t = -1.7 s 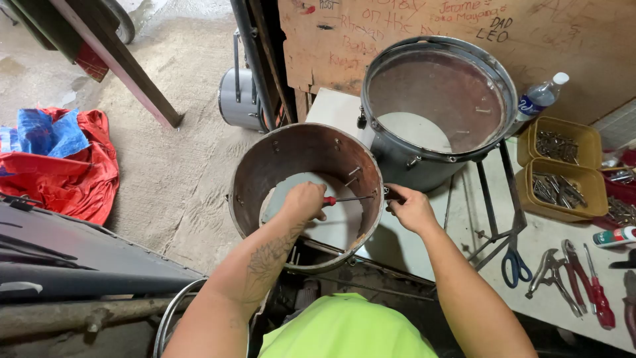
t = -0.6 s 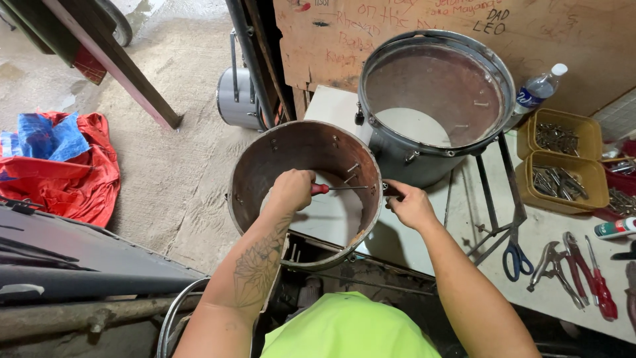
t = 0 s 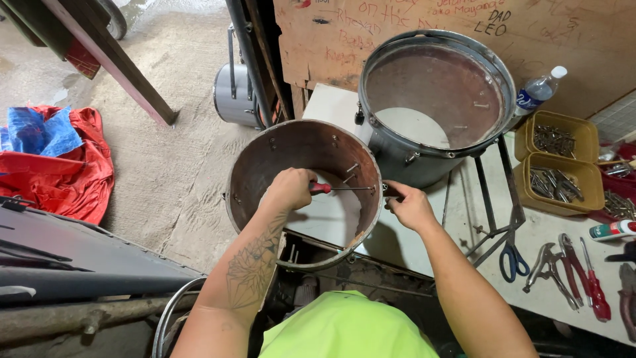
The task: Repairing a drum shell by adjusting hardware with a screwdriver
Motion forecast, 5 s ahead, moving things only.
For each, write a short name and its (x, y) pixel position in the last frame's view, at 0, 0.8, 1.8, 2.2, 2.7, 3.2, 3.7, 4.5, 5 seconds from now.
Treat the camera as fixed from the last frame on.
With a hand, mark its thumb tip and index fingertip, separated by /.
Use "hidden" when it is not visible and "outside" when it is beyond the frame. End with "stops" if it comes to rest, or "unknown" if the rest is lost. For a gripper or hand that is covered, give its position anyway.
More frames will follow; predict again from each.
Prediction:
red and black handled screwdriver: (325, 188) (322, 189) (316, 191) (312, 196) (313, 194) (316, 193) stops
left hand: (305, 197)/(313, 189) (306, 189)/(310, 179) (311, 207)/(306, 185) (302, 204)/(300, 201) (312, 210)/(307, 189) (303, 189)/(304, 183) (293, 191)/(299, 181) (306, 210)/(312, 183) (305, 204)/(304, 178)
right hand: (390, 199)/(384, 182) (338, 198)/(331, 180) (327, 196)/(324, 196) (325, 191)/(320, 191) (326, 192)/(325, 194) (329, 193)/(329, 193) (331, 189)/(332, 192) (335, 187)/(335, 188) (337, 187)/(336, 186)

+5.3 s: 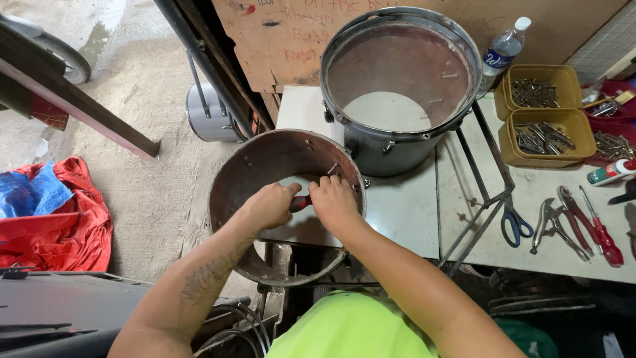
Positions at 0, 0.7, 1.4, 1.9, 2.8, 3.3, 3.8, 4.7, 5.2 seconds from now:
left hand: (287, 217)/(293, 194) (288, 205)/(289, 194) (289, 201)/(288, 192) (297, 203)/(292, 196) (310, 211)/(291, 198) (294, 217)/(298, 195) (292, 212)/(296, 196) (295, 220)/(299, 196) (296, 215)/(300, 203)
right hand: (318, 192)/(319, 194) (317, 195)/(319, 197) (320, 193)/(319, 194) (315, 194)/(316, 197) (309, 257)/(306, 250) (379, 215)/(380, 205) (380, 198)/(375, 191) (378, 202)/(375, 196) (379, 203)/(376, 197)

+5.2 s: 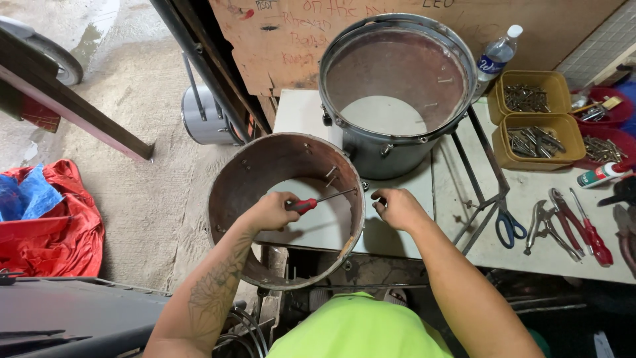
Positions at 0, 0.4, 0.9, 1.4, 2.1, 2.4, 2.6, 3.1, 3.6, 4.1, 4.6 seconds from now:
left hand: (297, 218)/(300, 206) (290, 216)/(295, 193) (296, 216)/(298, 203) (304, 213)/(303, 198) (303, 216)/(302, 199) (294, 215)/(296, 196) (289, 199)/(293, 187) (294, 216)/(300, 205) (299, 219)/(301, 199) (288, 214)/(294, 194) (292, 212)/(296, 206)
right hand: (378, 206)/(375, 200) (377, 204)/(375, 199) (378, 205)/(376, 199) (377, 205)/(375, 199) (379, 206)/(375, 200) (380, 195)/(375, 187) stops

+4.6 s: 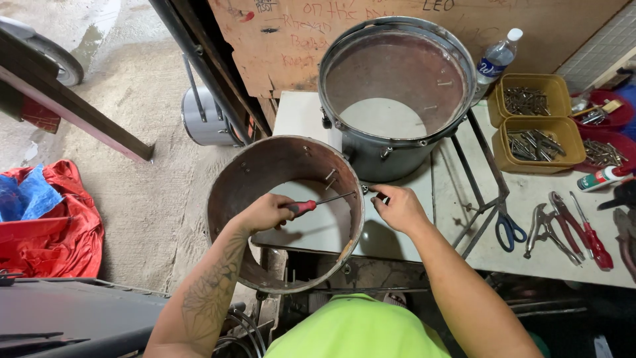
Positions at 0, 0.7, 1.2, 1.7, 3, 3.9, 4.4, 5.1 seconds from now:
right hand: (377, 199)/(372, 189) (378, 199)/(372, 190) (376, 197)/(372, 187) (374, 195)/(369, 185) (367, 188)/(364, 184) (365, 189)/(363, 185) (367, 188)/(363, 183) (372, 187)/(366, 182)

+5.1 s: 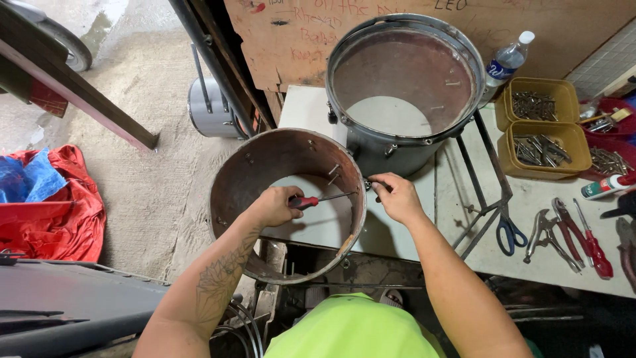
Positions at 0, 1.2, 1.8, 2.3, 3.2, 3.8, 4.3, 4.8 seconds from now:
left hand: (299, 214)/(301, 198) (294, 221)/(296, 200) (289, 221)/(294, 203) (310, 232)/(295, 213) (291, 219)/(297, 206) (302, 224)/(298, 199) (300, 224)/(297, 199) (297, 221)/(302, 200)
right hand: (376, 184)/(371, 178) (375, 194)/(370, 186) stops

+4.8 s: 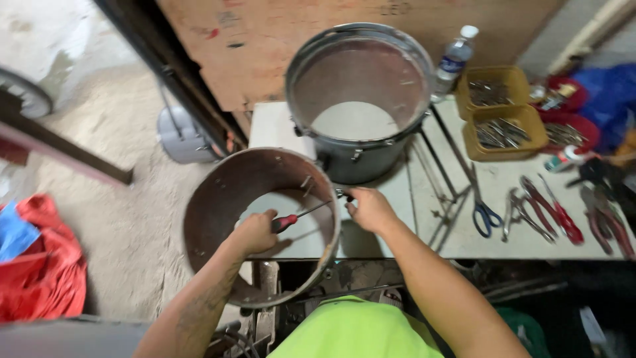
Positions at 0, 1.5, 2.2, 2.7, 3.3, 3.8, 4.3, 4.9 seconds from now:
red and black handled screwdriver: (289, 220) (302, 205) (293, 217) (285, 221) (348, 206) (542, 220) (583, 215) (620, 223)
silver socket wrench: hidden hidden (471, 126) (375, 195) (397, 219) (554, 213) (511, 205) (448, 193)
left hand: (274, 239)/(276, 217) (285, 226)/(289, 209) (282, 227)/(282, 217) (282, 232)/(281, 216) (344, 219)/(333, 196) (432, 257)/(425, 238) (409, 254)/(399, 237) (393, 240)/(394, 227)
right hand: (348, 204)/(343, 193) (490, 142)/(490, 140) (472, 124)/(466, 114) (374, 186)/(367, 181) (375, 214)/(369, 203) (531, 209)/(537, 209) (576, 207)/(588, 207) (448, 184)/(439, 172)

